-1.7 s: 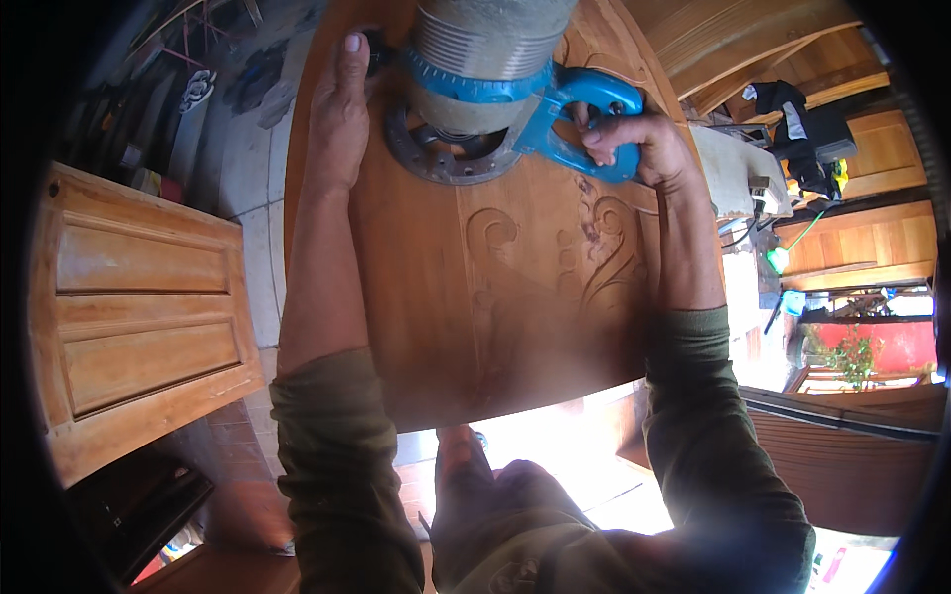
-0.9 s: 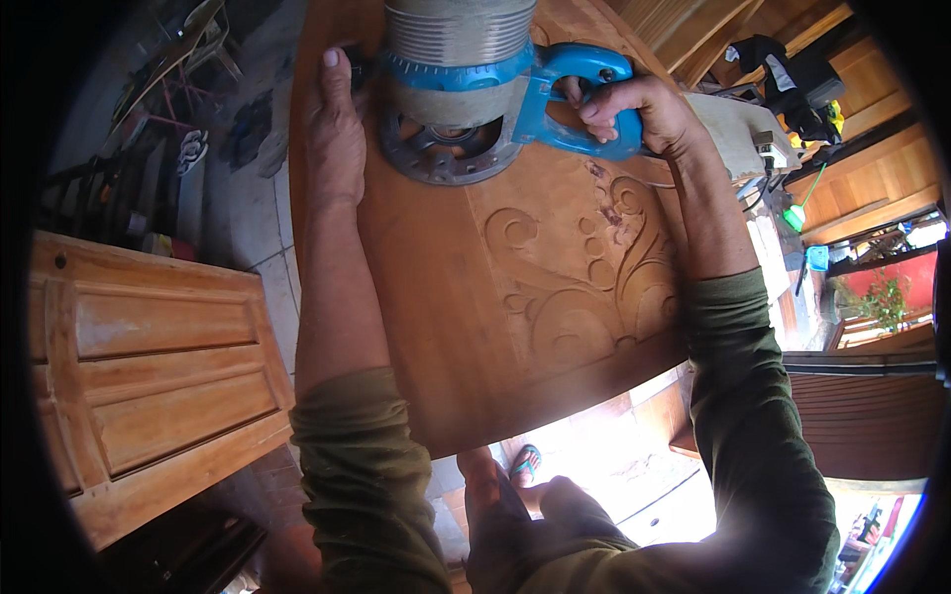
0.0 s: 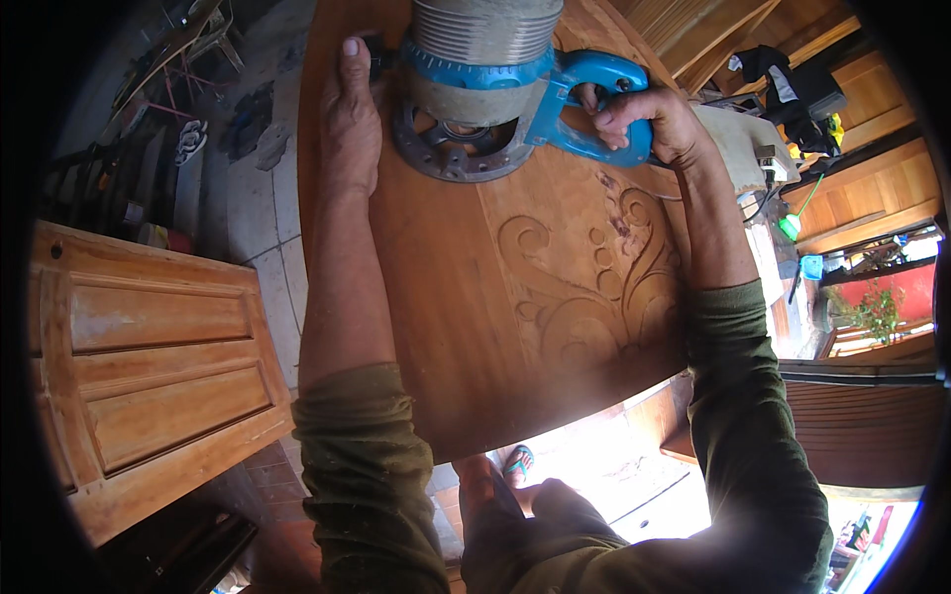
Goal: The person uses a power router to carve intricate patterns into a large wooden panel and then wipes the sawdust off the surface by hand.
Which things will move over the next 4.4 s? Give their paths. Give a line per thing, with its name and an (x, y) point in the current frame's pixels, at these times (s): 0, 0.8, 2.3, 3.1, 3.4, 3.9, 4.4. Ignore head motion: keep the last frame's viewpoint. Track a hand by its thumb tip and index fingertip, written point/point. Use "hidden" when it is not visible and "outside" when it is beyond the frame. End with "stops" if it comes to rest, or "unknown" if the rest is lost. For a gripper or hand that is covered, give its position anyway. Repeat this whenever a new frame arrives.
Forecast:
blue and gray power router: (478, 80) (475, 76) (477, 68) (473, 63) stops
left hand: (353, 40)/(342, 46) (353, 41)/(347, 47) (358, 28)/(353, 34) (356, 27)/(356, 31) (357, 25)/(353, 35) (360, 19)/(359, 27) unknown
right hand: (602, 118)/(604, 120) (599, 114)/(602, 117) (595, 107)/(597, 110) (589, 97)/(591, 101) stops

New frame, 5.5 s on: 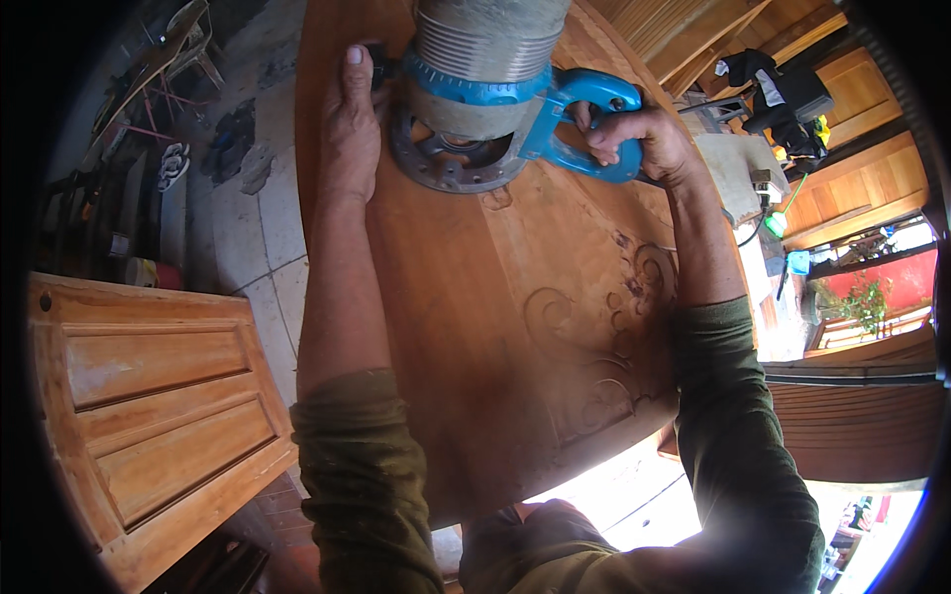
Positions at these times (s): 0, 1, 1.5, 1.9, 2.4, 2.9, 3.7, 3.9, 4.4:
blue and gray power router: (475, 95) (485, 94) (486, 105) (489, 111) (489, 121) (496, 127) (501, 129) (493, 113) (481, 87)
right hand: (596, 135)/(594, 135) (603, 138)/(602, 140) (609, 148)/(607, 148) (615, 158)/(610, 157) (615, 169)/(612, 162) (623, 180)/(617, 170) (626, 184)/(622, 179) (615, 163)/(618, 168) (597, 137)/(606, 143)

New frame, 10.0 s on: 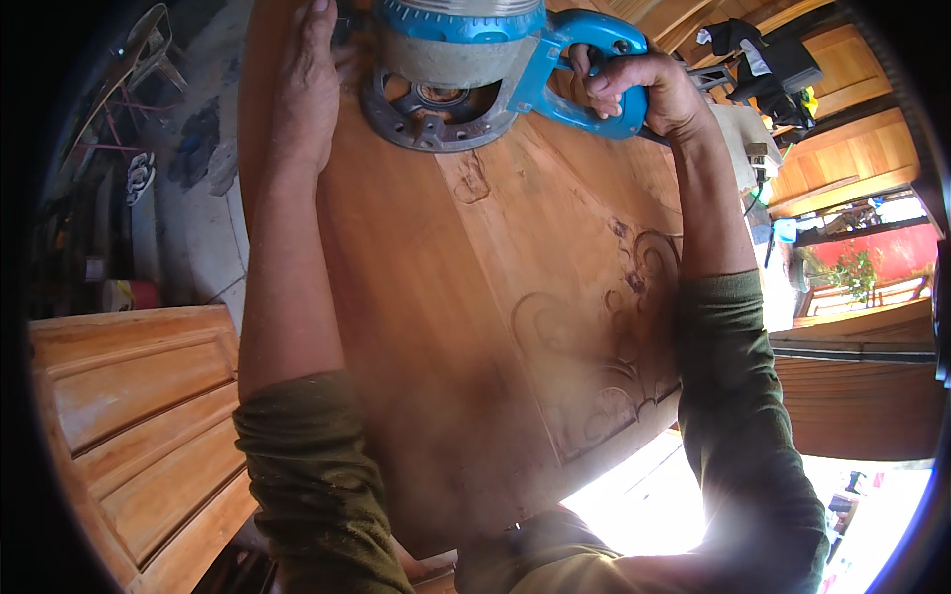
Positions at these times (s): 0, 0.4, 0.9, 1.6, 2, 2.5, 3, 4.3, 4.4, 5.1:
blue and gray power router: (459, 45) (466, 46) (464, 51) (464, 58) (466, 68) (470, 81) (477, 95) (494, 98) (492, 98) (474, 107)
left hand: (310, 16)/(320, 17) (326, 8)/(318, 10) (325, 9)/(322, 11) (320, 13)/(332, 10) (319, 21)/(336, 18) (313, 37)/(346, 28) (312, 49)/(349, 40) (329, 42)/(351, 36) (329, 41)/(349, 34) (311, 53)/(342, 44)
right hand: (604, 86)/(588, 79) (610, 86)/(597, 80) (604, 88)/(601, 92) (606, 98)/(607, 100) (613, 109)/(607, 106) (619, 125)/(613, 121) (626, 139)/(620, 133) (638, 147)/(628, 137) (639, 147)/(627, 137) (627, 149)/(617, 140)

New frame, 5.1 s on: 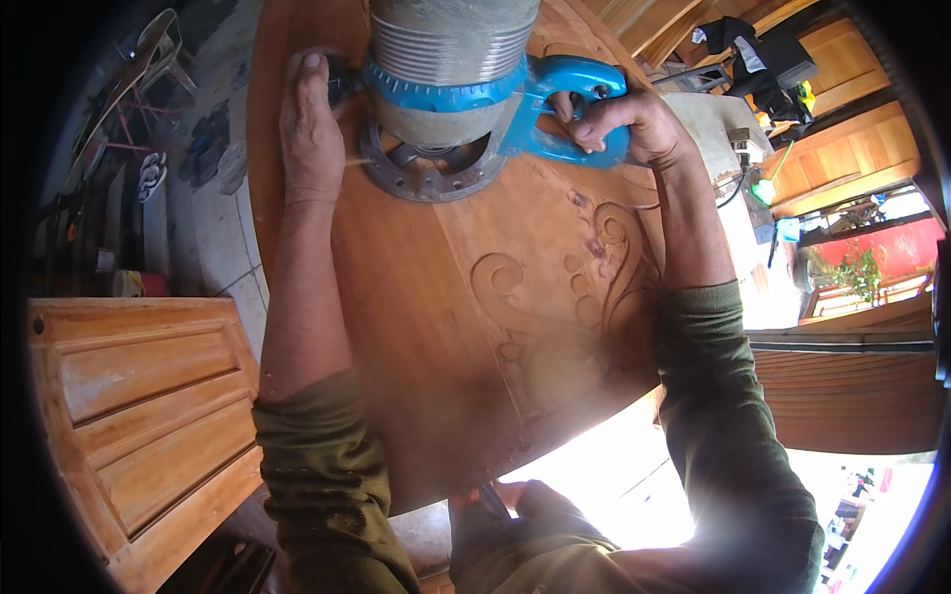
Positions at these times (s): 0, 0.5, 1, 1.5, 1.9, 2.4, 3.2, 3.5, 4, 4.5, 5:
blue and gray power router: (444, 101) (451, 94) (464, 88) (470, 85) (472, 82) (478, 81) (467, 81) (456, 84) (447, 77) (468, 77) (466, 71)
left hand: (311, 61)/(337, 54) (319, 52)/(323, 50) (334, 48)/(323, 46) stops
right hand: (581, 129)/(574, 123) (584, 122)/(590, 123) (594, 122)/(595, 121) (599, 125)/(594, 122) (603, 120)/(593, 118) (607, 122)/(594, 114) (597, 115)/(589, 111) (585, 117)/(581, 112) (576, 107)/(576, 109) (593, 108)/(588, 107) (595, 103)/(580, 94)

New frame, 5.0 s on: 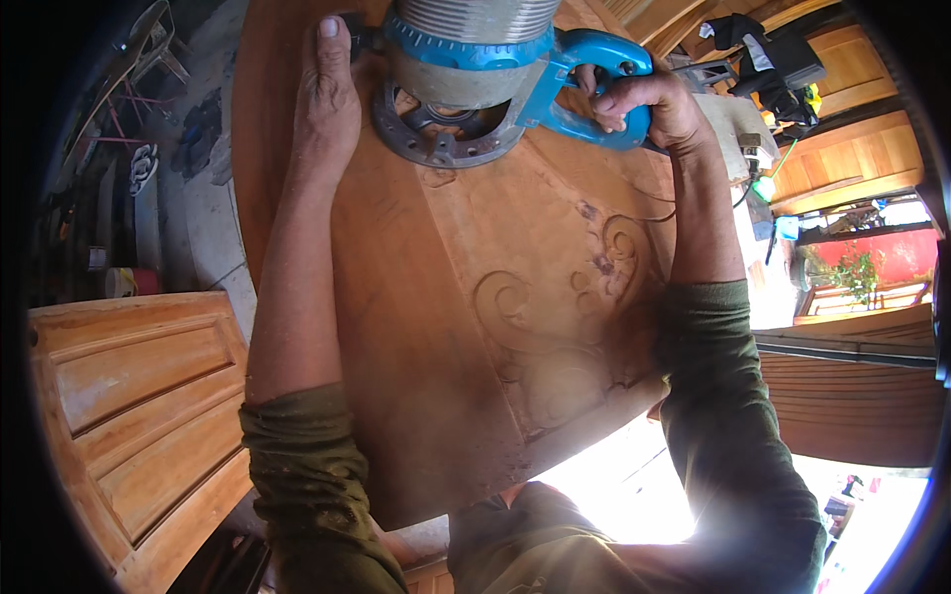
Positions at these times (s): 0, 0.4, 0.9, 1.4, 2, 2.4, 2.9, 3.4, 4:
blue and gray power router: (468, 65) (451, 64) (451, 60) (460, 56) (478, 58) (472, 54) (448, 54) (447, 51) (449, 44)
left hand: (331, 23)/(338, 22) (308, 31)/(301, 38) (314, 25)/(316, 27) (325, 18)/(337, 21) (342, 16)/(366, 14) (336, 13)/(358, 10) (307, 27)/(304, 29) (319, 17)/(313, 26) (316, 14)/(308, 25)
right hand: (609, 107)/(592, 95) (588, 100)/(585, 100) (587, 95)/(589, 95) (595, 94)/(595, 95) (612, 97)/(604, 94) (604, 89)/(597, 89) (581, 81)/(579, 85) (580, 82)/(588, 84) (580, 73)/(583, 76)

